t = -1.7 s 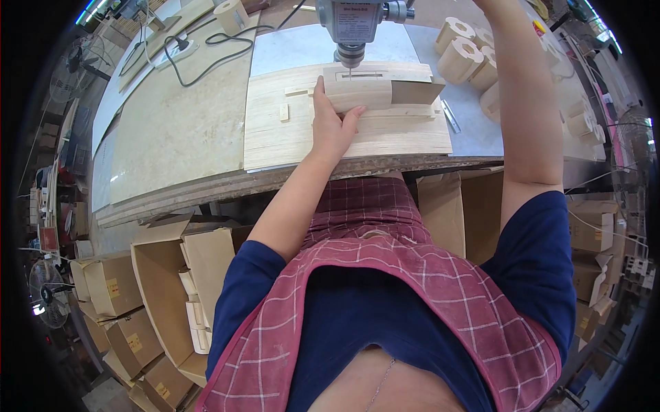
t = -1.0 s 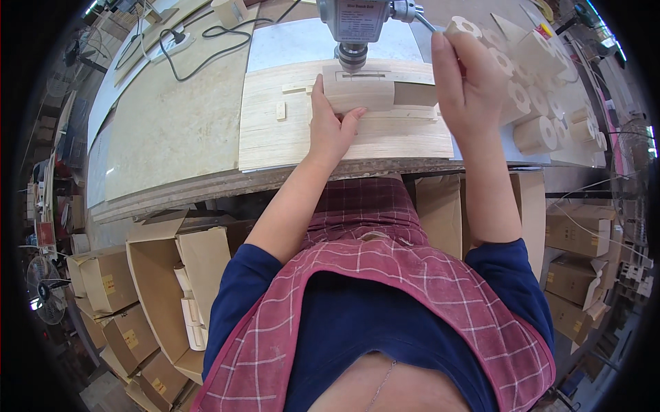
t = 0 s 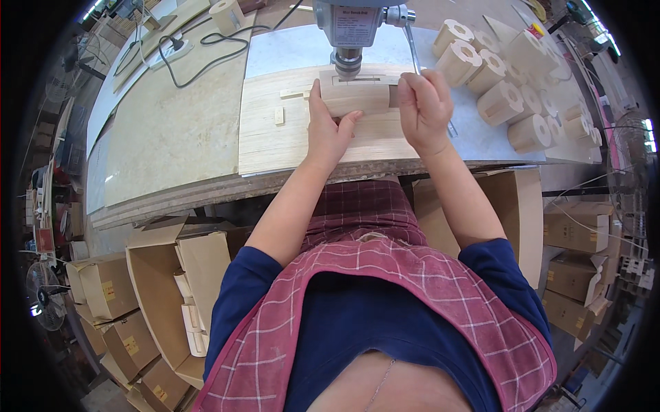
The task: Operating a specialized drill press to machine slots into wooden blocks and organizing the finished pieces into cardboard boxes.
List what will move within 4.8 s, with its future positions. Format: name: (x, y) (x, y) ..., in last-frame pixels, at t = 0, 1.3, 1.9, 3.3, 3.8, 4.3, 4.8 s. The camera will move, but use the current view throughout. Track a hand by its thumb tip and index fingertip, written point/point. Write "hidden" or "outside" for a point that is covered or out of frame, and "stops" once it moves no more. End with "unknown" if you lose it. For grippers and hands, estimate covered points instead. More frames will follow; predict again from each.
grooved hollow wooden cylinder: (355, 95) (274, 147) (336, 162) (331, 96) stops
wooden jig with slotted metal guide: (395, 98) (405, 141) (388, 154) (377, 98) stops
drill press feed lever with red knob: (412, 47) hidden hidden hidden (426, 14) (415, 31) (411, 44)
left hand: (359, 113)/(316, 83) (269, 159)/(239, 126) (291, 146)/(304, 142) (333, 113)/(294, 85) stops
right hand: (400, 79)/(405, 75) (452, 135)/(450, 119) (409, 147)/(411, 129) outside (434, 2)/(445, 5) (419, 50)/(424, 58) (398, 77)/(402, 74)

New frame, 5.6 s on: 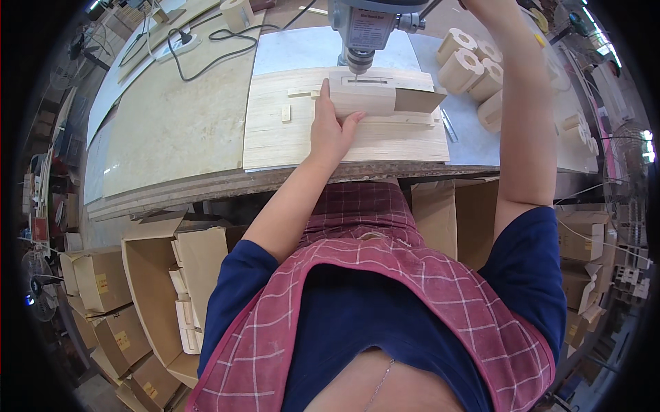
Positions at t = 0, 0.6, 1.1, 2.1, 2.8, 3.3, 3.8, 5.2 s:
grooved hollow wooden cylinder: (362, 96) (362, 97) (361, 96) (361, 96) (269, 145) (304, 154) (341, 126) (340, 97)
wooden jig with slotted metal guide: (405, 102) (404, 103) (399, 101) (404, 103) (401, 131) (385, 147) (388, 127) (385, 101)
drill press feed lever with red knob: (430, 7) (427, 34) (419, 51) (422, 8) (423, 6) (423, 4) (423, 4) (428, 8)
left hand: (362, 114)/(323, 82) (363, 114)/(324, 83) (362, 114)/(324, 82) (354, 120)/(324, 81) (252, 138)/(237, 123) (285, 132)/(272, 128) (306, 111)/(319, 109) (344, 115)/(304, 85)
right hand: outside (434, 50)/(440, 69) (406, 84)/(409, 81) outside (444, 130)/(443, 118) (433, 140)/(431, 124) (405, 124)/(410, 108) outside

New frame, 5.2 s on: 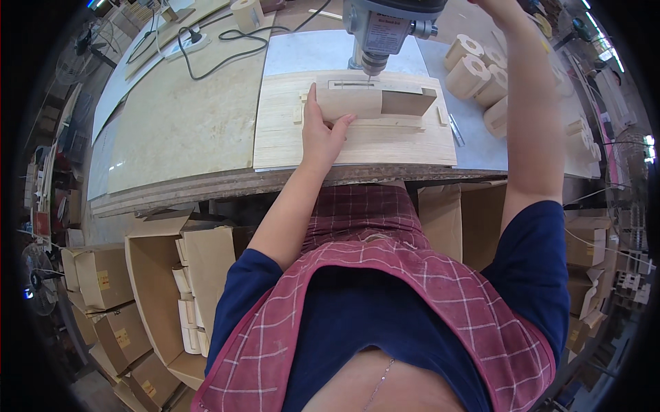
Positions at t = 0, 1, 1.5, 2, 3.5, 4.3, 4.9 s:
grooved hollow wooden cylinder: (350, 100) (349, 100) (348, 100) (344, 101) (368, 101) (371, 100) (361, 111)
wooden jig with slotted metal guide: (393, 105) (392, 105) (391, 106) (388, 106) (404, 106) (412, 108) (403, 116)
drill press feed lever with red knob: (437, 14) (439, 40) (435, 58) (440, 36) (430, 59) (446, 13) (457, 3)
left hand: (353, 118)/(314, 87) (352, 118)/(314, 87) (351, 119)/(312, 87) (348, 119)/(310, 90) (371, 118)/(332, 86) (372, 119)/(335, 85) (345, 133)/(328, 88)
right hand: outside (446, 57)/(448, 66) (423, 85)/(424, 85) (448, 35)/(454, 45) (416, 90)/(420, 87) outside (422, 115)/(423, 100)

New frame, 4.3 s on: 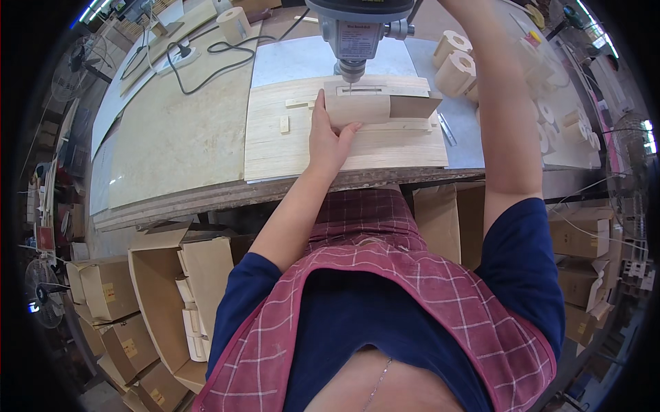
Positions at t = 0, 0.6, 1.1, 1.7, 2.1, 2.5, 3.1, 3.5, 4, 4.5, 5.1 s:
grooved hollow wooden cylinder: (358, 105) (347, 117) (241, 168) (187, 240) (173, 290) (198, 287) hidden hidden hidden hidden hidden
grooved hollow wooden cylinder: (518, 58) (518, 58) (518, 58) (518, 58) (518, 58) (518, 58) (518, 58) (518, 58) (519, 62) (506, 138) (334, 167)
wooden jig with slotted metal guide: (400, 109) (391, 119) (379, 137) (395, 121) (405, 115) (416, 123) (388, 138) stops
drill press feed lever with red knob: (416, 10) outside stops
left hand: (358, 124)/(319, 93) (332, 141)/(312, 97) (210, 189)/(209, 168) (168, 255)/(170, 233) (168, 302)/(165, 300) (198, 302)/(193, 304) (153, 279)/(143, 286) (166, 203)/(150, 195) (342, 200)/(342, 183) (334, 171)/(328, 151) (322, 199)/(282, 166)
right hand: outside (408, 116)/(409, 100) (419, 129)/(418, 115) (430, 120)/(427, 106) (440, 114)/(438, 98) (450, 124)/(450, 110) (426, 132)/(426, 114) (481, 98)/(487, 85) (507, 52)/(514, 54) (481, 144)/(489, 125) (356, 169)/(346, 158)

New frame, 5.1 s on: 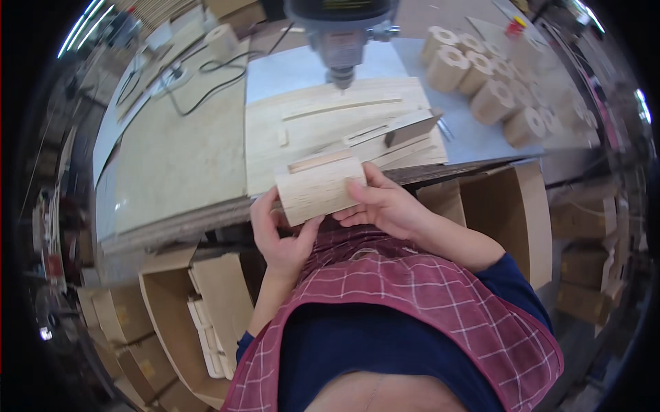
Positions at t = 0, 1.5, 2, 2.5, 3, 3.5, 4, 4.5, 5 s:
grooved hollow wooden cylinder: (321, 186) (351, 151) (343, 124) (330, 112) (329, 115) (331, 114) (329, 116) (325, 111) (335, 113)
wooden jig with slotted metal guide: (392, 140) (394, 143) (387, 119) (373, 111) (372, 111) (375, 111) (374, 113) (369, 107) (379, 112)
drill press feed lever with red knob: (395, 12) (395, 12) (395, 12) (395, 12) (395, 12) (396, 7) (398, 31) (395, 48) (408, 45)
left hand: (317, 217)/(272, 186) (342, 157)/(307, 125) (344, 145)/(303, 118) (337, 131)/(297, 106) stops
right hand: (348, 183)/(339, 171) (404, 137)/(417, 112) (397, 118)/(414, 92) (389, 110)/(409, 87) (403, 86)/(419, 57) outside (412, 33)/(412, 31) (396, 83)/(397, 82) (411, 64)/(418, 70)

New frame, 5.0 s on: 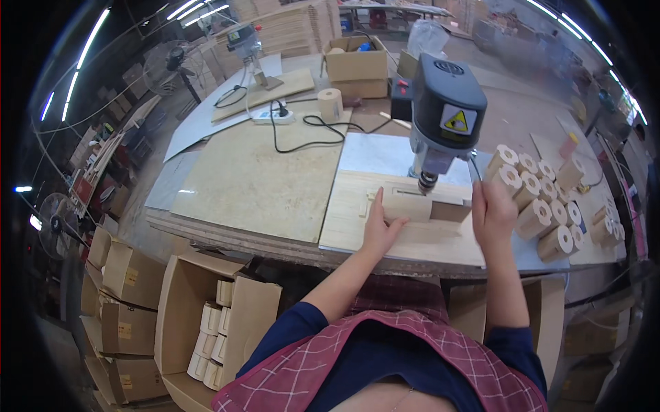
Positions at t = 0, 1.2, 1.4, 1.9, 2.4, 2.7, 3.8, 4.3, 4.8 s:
grooved hollow wooden cylinder: (407, 203) (422, 204) (422, 204) (422, 204) (423, 205) (422, 204) (374, 229) (401, 225) (418, 201)
wooden jig with slotted metal guide: (440, 212) (454, 212) (453, 212) (451, 212) (456, 213) (455, 212) (429, 237) (435, 232) (450, 208)
drill press feed lever with red knob: (476, 170) (476, 168) (472, 173) (472, 175) (483, 135) stops
left hand: (405, 220)/(378, 189) (417, 219)/(394, 190) (416, 219)/(394, 190) (416, 219)/(395, 190) (417, 219)/(396, 189) (413, 222)/(394, 187) (354, 206)/(356, 209) (376, 203)/(383, 210) (411, 213)/(390, 187)
right hand: (475, 184)/(478, 189) (474, 181)/(477, 189) (464, 194)/(466, 196) (460, 199)/(464, 198) (483, 83)/(487, 93) (473, 171)/(476, 160) (458, 235)/(461, 222) (446, 232)/(452, 218) (457, 208)/(467, 193)

